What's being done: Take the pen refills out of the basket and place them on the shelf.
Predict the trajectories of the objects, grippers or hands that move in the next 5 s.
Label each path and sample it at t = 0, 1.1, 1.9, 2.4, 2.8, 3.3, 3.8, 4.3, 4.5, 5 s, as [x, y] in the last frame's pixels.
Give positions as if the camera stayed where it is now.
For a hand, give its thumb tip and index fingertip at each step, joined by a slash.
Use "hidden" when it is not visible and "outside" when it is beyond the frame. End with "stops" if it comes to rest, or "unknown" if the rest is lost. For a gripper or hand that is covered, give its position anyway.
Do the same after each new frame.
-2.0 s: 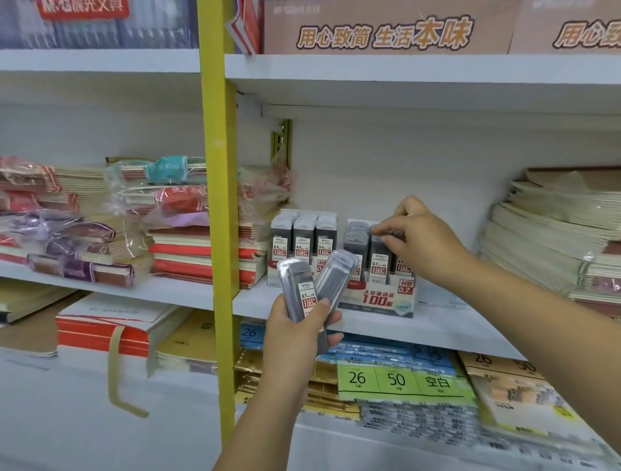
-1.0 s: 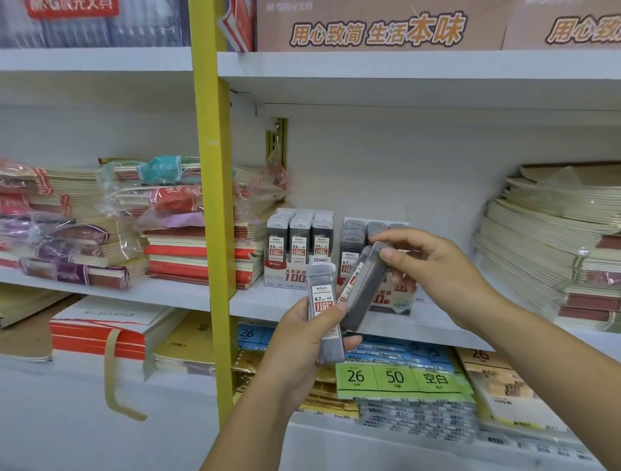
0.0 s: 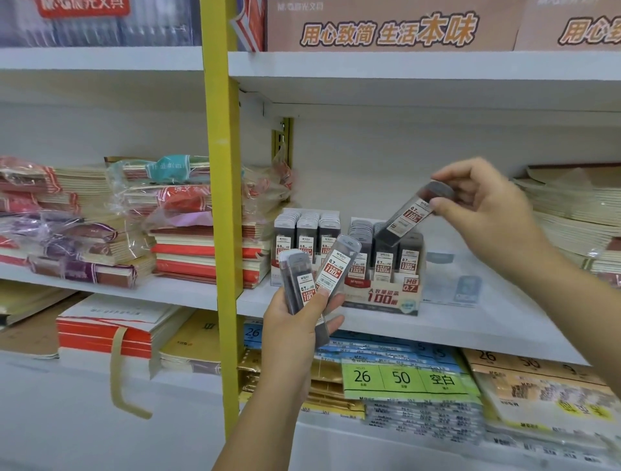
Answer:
grey lead refill case: [335, 268] [362, 275] [384, 256] hidden hidden hidden hidden hidden hidden hidden
grey lead refill case: [306, 294] [330, 298] [323, 293] [357, 292] [412, 223] [385, 261] stops
lead refill case with white cap: hidden hidden hidden [337, 287] [330, 290] [334, 286] [354, 303] [378, 292] [383, 271] [317, 218]
left hand: [324, 287]/[312, 272] [355, 293]/[349, 277] [342, 288]/[337, 283] [366, 291]/[365, 287] [337, 286]/[348, 283] [338, 288]/[352, 298] [370, 302]/[375, 279] [369, 305]/[374, 292] [356, 295]/[356, 279] [295, 289]/[283, 253]
right hand: [426, 204]/[434, 179] [369, 258]/[365, 239] [383, 249]/[383, 232] [353, 270]/[351, 247] [416, 207]/[426, 189] [383, 254]/[385, 232] [369, 276]/[359, 271] [395, 273]/[397, 260] [403, 250]/[405, 237] [321, 202]/[319, 192]

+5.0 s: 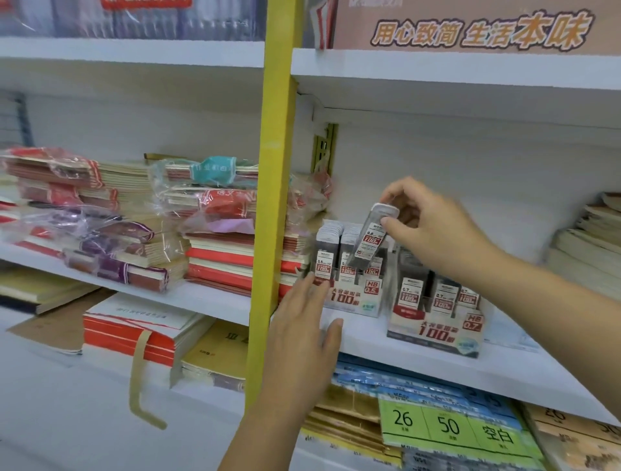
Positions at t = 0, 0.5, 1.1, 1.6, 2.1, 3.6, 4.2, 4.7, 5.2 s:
lead refill case with white cap: [372, 237] [352, 242] [349, 271] hidden hidden hidden hidden hidden hidden
left hand: [337, 312]/[325, 270] [337, 313]/[330, 272] [340, 337]/[342, 310] outside outside outside outside outside outside
right hand: [377, 219]/[378, 208] [357, 219]/[352, 208] [387, 248]/[369, 234] outside outside outside outside outside outside

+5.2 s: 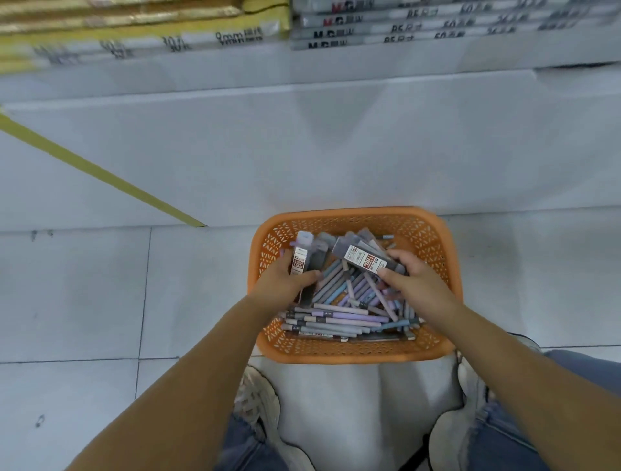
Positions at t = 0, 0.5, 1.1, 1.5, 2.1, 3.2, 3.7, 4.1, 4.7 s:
grey lead refill case: [368, 258] [359, 212] hidden hidden hidden hidden hidden hidden hidden
left hand: [318, 270]/[313, 257] [376, 239]/[367, 208] unknown
right hand: [378, 269]/[373, 253] [375, 239]/[383, 214] unknown

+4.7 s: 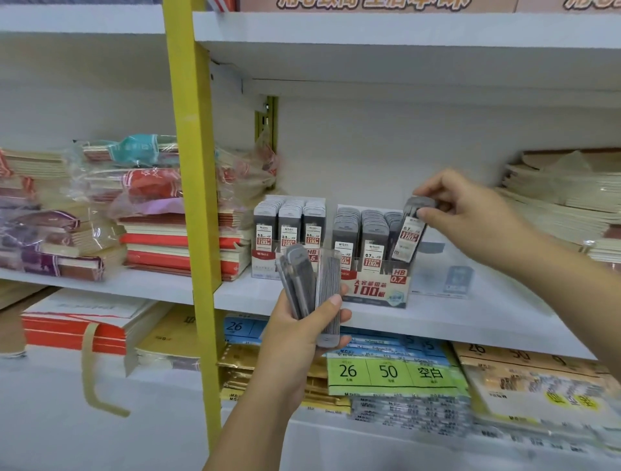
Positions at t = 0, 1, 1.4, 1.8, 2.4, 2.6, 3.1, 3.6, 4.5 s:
grey lead refill case: [410, 234] [403, 253] [403, 253] [403, 253] hidden hidden hidden hidden hidden
grey lead refill case: [329, 296] [405, 313] [385, 341] [401, 332] [407, 240] [403, 254] [403, 254] [403, 254] hidden
grey lead refill case: hidden hidden hidden hidden hidden [338, 305] [391, 334] [407, 316] [402, 255]
grey lead refill case: hidden hidden hidden hidden hidden hidden [368, 324] [364, 314] [350, 311]
grey lead refill case: hidden hidden hidden hidden hidden hidden [358, 322] [352, 313] [335, 310]
left hand: [338, 297]/[328, 279] [382, 335]/[376, 324] [354, 329]/[340, 308] [365, 315]/[351, 302] [350, 308]/[344, 293] [363, 321]/[351, 300] [407, 350]/[393, 318] [396, 336]/[386, 320] [372, 327]/[359, 305]
right hand: [415, 209]/[415, 198] [417, 290]/[427, 282] [403, 354]/[408, 332] [390, 324]/[392, 306] [400, 243]/[404, 195] [408, 246]/[407, 211] [402, 299]/[396, 277] [422, 289]/[427, 267] [410, 247]/[406, 222]

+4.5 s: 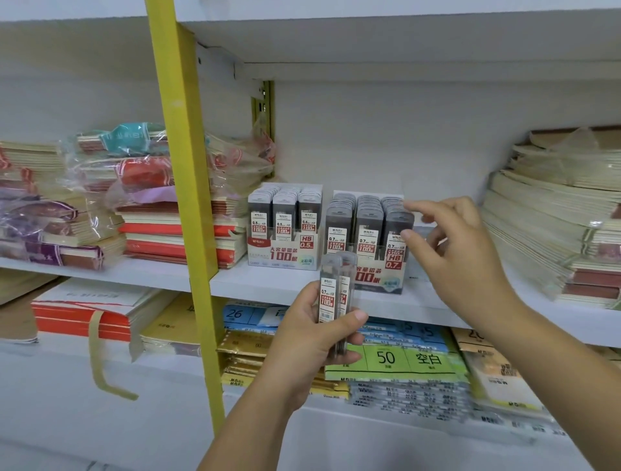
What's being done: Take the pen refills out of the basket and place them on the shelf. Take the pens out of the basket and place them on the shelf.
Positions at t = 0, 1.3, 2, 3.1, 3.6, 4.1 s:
grey lead refill case: [343, 297] [378, 202] hidden [369, 242] [369, 242] hidden
grey lead refill case: [328, 296] [309, 282] [329, 279] [337, 228] [340, 248] hidden
left hand: [364, 312]/[352, 290] [321, 291]/[324, 284] [337, 292]/[342, 278] [345, 278]/[334, 231] [332, 356]/[337, 329] outside
right hand: [404, 231]/[400, 206] [386, 187]/[389, 162] [351, 237]/[338, 216] [340, 201]/[333, 186] [413, 295]/[396, 279] outside

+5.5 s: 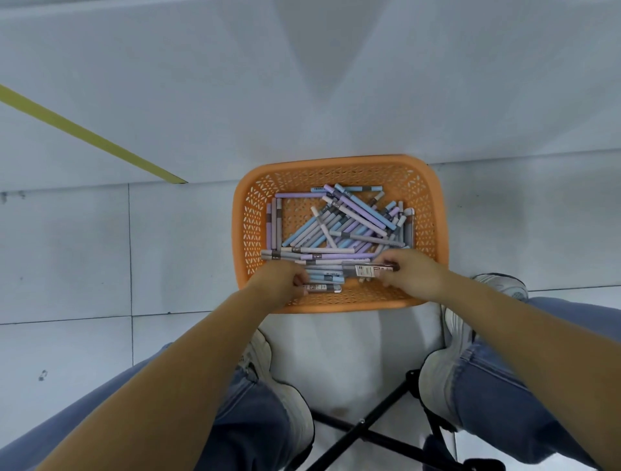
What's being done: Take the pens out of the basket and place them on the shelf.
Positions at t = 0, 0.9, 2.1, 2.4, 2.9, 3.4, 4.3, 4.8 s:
lead refill case with white cap: [323, 288] [347, 275] [482, 225] [440, 224] [361, 112] hidden hidden hidden
grey lead refill case: [369, 270] [376, 247] [479, 199] [440, 189] [288, 25] hidden hidden hidden
lead refill case with white cap: hidden hidden [403, 234] [412, 208] [214, 84] hidden hidden hidden
left hand: [306, 289]/[307, 280] [331, 273]/[337, 271] [400, 233]/[402, 224] [418, 221]/[420, 203] [328, 128]/[325, 10] unknown
right hand: [374, 271]/[370, 270] [379, 250]/[369, 242] [476, 224]/[476, 211] [435, 223]/[436, 202] [333, 114]/outside unknown

